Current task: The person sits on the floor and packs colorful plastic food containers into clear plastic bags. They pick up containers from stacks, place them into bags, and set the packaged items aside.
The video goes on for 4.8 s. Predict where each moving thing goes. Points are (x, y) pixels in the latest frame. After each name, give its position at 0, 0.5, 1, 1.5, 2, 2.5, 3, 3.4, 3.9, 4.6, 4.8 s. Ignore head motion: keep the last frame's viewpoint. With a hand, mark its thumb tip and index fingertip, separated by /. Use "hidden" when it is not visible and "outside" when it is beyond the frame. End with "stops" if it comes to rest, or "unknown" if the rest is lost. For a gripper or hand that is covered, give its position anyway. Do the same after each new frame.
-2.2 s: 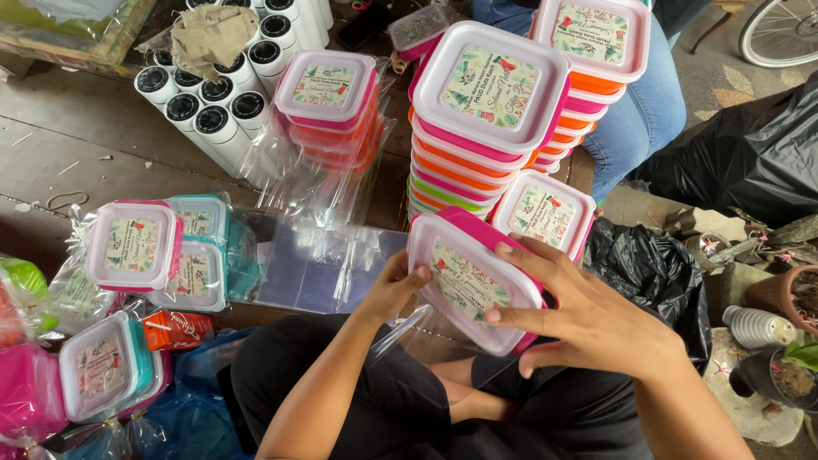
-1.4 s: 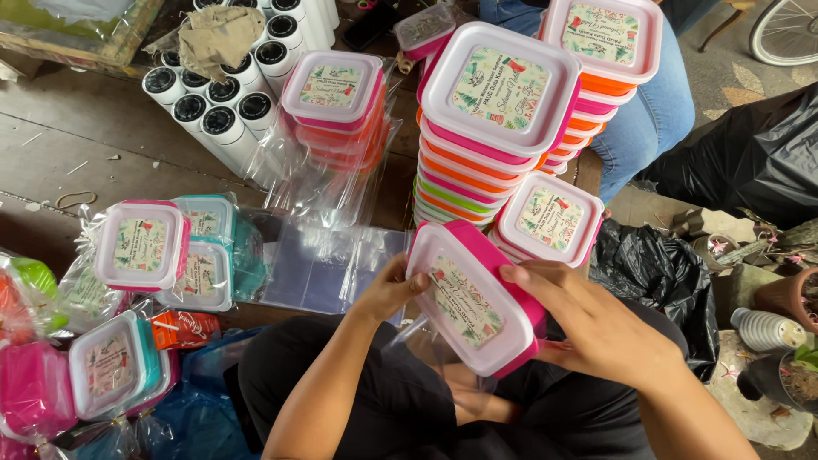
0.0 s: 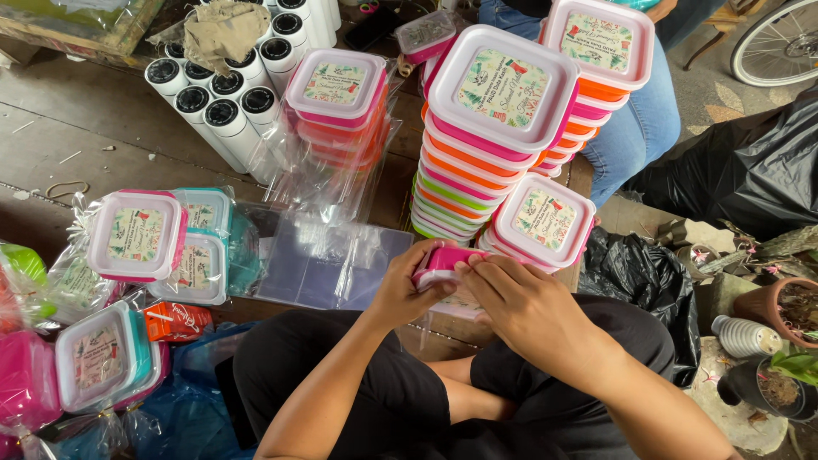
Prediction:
pink food container with white lid: (454, 275) (471, 272) (471, 269) (472, 288) (483, 300) (475, 290) (484, 300) (463, 299) (476, 305) (473, 294) (473, 281)
clear plastic bag: (447, 300) (460, 292) (459, 291) (467, 298) (480, 300) (472, 292) (482, 300) (460, 304) (474, 308) (470, 296) (473, 283)
left hand: (462, 289)/(451, 247) (463, 282)/(452, 241) (449, 267)/(443, 227) (469, 280)/(470, 258) (470, 276)/(471, 280) (472, 277)/(469, 276) (459, 264)/(462, 265) (468, 275)/(462, 260) (465, 270)/(467, 270) (466, 279)/(463, 274) (459, 270)/(456, 266)
right hand: (470, 316)/(468, 276) (485, 282)/(492, 249) (498, 249)/(505, 259) (494, 270)/(505, 285) (489, 291)/(501, 289) (495, 291)/(496, 282) (513, 280)/(502, 284) (492, 290)/(505, 295) (494, 293)/(503, 275) (481, 287)/(486, 258) (504, 272)/(511, 267)

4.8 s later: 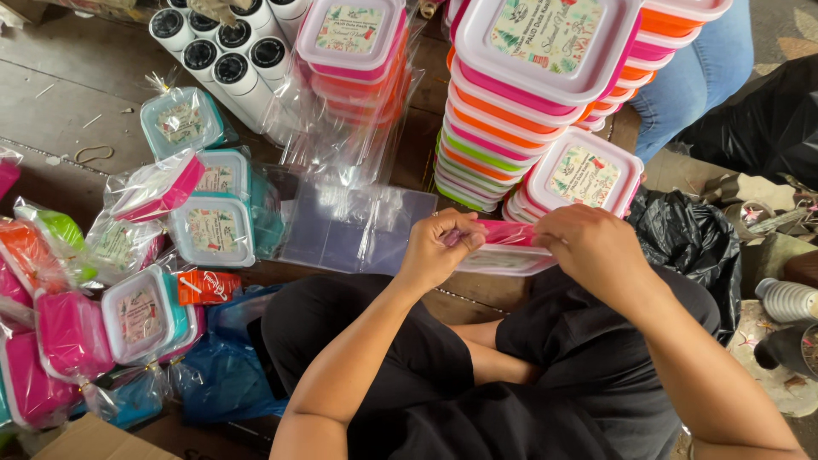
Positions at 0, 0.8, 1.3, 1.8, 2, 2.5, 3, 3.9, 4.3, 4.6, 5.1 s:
pink food container with white lid: (501, 248) (526, 216) (540, 232) (567, 222) (569, 221) (562, 216) (509, 228) (521, 246) (592, 241) (539, 261) (497, 289)
clear plastic bag: (501, 250) (522, 220) (543, 232) (580, 207) (596, 207) (561, 206) (515, 217) (524, 231) (614, 237) (547, 268) (512, 288)
left hand: (486, 236)/(484, 232) (456, 220)/(465, 186) (462, 227)/(441, 261) (471, 235)/(474, 231) (472, 231)/(475, 231) (457, 261)/(456, 171) (397, 235)/(438, 176) (456, 232)/(460, 227) (454, 244)/(453, 229) (445, 274)/(462, 208) (485, 343)/(472, 228)
right hand: (537, 239)/(544, 232) (608, 186)/(605, 188) (634, 207)/(619, 211) (681, 205)/(673, 194) (677, 196)/(706, 155) (593, 255)/(627, 203) (556, 257)/(564, 216) (574, 210)/(571, 211) (692, 221)/(678, 237) (586, 255)/(582, 258) (544, 285)/(545, 285)

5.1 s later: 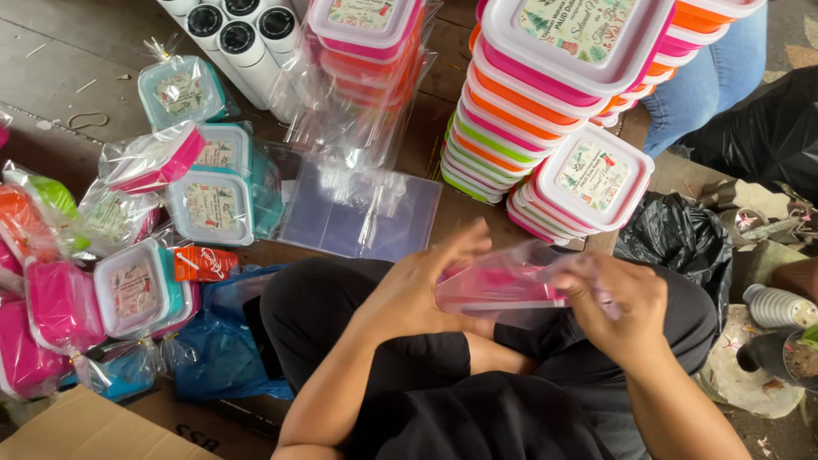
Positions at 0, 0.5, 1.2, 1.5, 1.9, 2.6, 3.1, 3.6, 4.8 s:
pink food container with white lid: (501, 281) (379, 209) outside (344, 23) stops
clear plastic bag: (518, 281) (353, 202) (348, 13) (342, 26) stops
clear plastic bag: hidden hidden hidden hidden hidden hidden (343, 214) (343, 210) (553, 249)
left hand: (488, 334)/(481, 218) (268, 199)/(274, 198) (348, 26)/(348, 29) (417, 41)/(425, 39) (391, 143)/(409, 124) (424, 186)/(430, 176) (393, 177)/(391, 170) (409, 185)/(402, 175) (476, 260)/(476, 200)
right hand: (551, 280)/(552, 279) (628, 251)/(614, 232) (611, 278)/(595, 271) (531, 283)/(521, 276) (419, 276)/(412, 269) (401, 241)/(407, 246) (408, 230)/(402, 219) (419, 230)/(423, 225) (649, 205)/(617, 217)

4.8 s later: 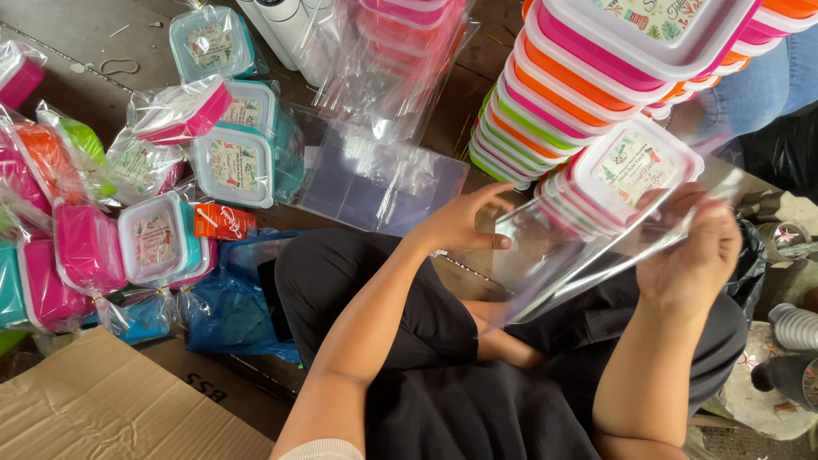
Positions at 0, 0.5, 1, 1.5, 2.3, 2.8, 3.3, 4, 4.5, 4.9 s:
clear plastic bag: (607, 243) (550, 219) (523, 231) (525, 217) (552, 203) (561, 207) (545, 207) (548, 195) (546, 209) (551, 221)
pink food container with white lid: (635, 170) (635, 170) (635, 170) (635, 170) (635, 170) (633, 172) (736, 269) (515, 375) (744, 266) (714, 243)
left hand: (510, 246)/(515, 183) (458, 182)/(460, 131) (511, 207)/(512, 213) (504, 194)/(502, 177) (503, 200)/(499, 199) (491, 194)/(483, 187) (491, 192)/(482, 187) (488, 184)/(475, 179) (489, 183)/(492, 171) (479, 188)/(493, 173)
right hand: (717, 206)/(675, 216) (662, 227)/(634, 235) (539, 251)/(551, 184) (573, 193)/(559, 193) (579, 203)/(581, 182) (640, 217)/(649, 234) (776, 255)/(766, 231) (537, 409)/(529, 356) outside (753, 271)/(793, 209)

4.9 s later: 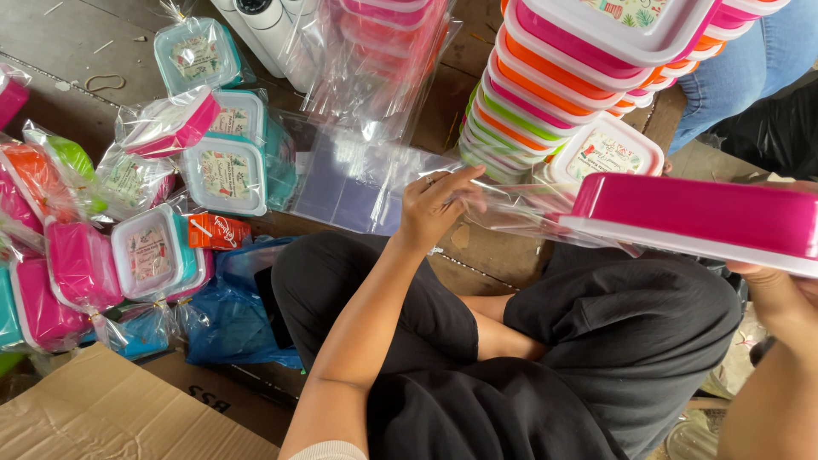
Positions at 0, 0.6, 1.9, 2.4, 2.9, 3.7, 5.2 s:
clear plastic bag: (537, 211) (557, 255) (527, 238) (511, 233) (511, 230) (532, 233) outside
pink food container with white lid: (697, 224) (600, 233) (536, 230) (515, 226) (513, 224) (519, 230) outside
left hand: (467, 184)/(479, 168) (527, 238)/(538, 197) (493, 209)/(522, 192) (466, 186)/(498, 168) (476, 200)/(502, 173) (478, 255)/(468, 140) outside
right hand: (735, 249)/(770, 186) (615, 241)/(618, 160) (557, 241)/(563, 240) (543, 227)/(548, 207) (552, 219)/(560, 224) (560, 240)/(571, 234) (606, 285)/(601, 277)

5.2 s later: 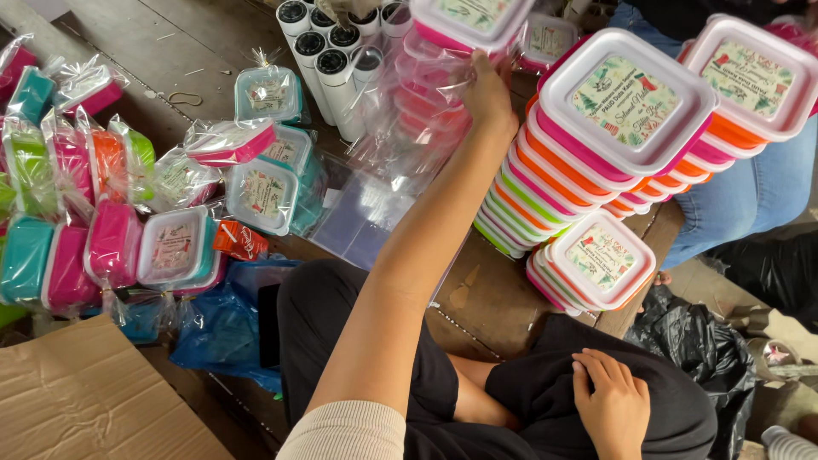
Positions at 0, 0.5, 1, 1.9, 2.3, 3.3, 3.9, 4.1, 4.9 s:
clear plastic bag: (447, 45) (444, 50) (425, 88) stops
pink food container with white lid: (470, 15) (468, 23) (435, 71) stops
clear plastic bag: hidden hidden (391, 235) (391, 235) (389, 233) (556, 285) (490, 345) (506, 296) (529, 293)
left hand: (480, 53)/(481, 56) (478, 47)/(479, 60) (464, 42)/(463, 71) (418, 226)/(404, 226) (418, 228)/(405, 226) (464, 231)/(474, 229) (493, 334)/(474, 312) (477, 298)/(501, 229) (476, 243)/(469, 233)
right hand: (582, 366)/(578, 358) (583, 362)/(581, 355) (576, 362)/(576, 355) (424, 277)/(424, 280) (428, 282)/(435, 280) (660, 318)/(655, 307) (478, 338)/(515, 280) (527, 269)/(538, 280) (607, 293)/(645, 298)

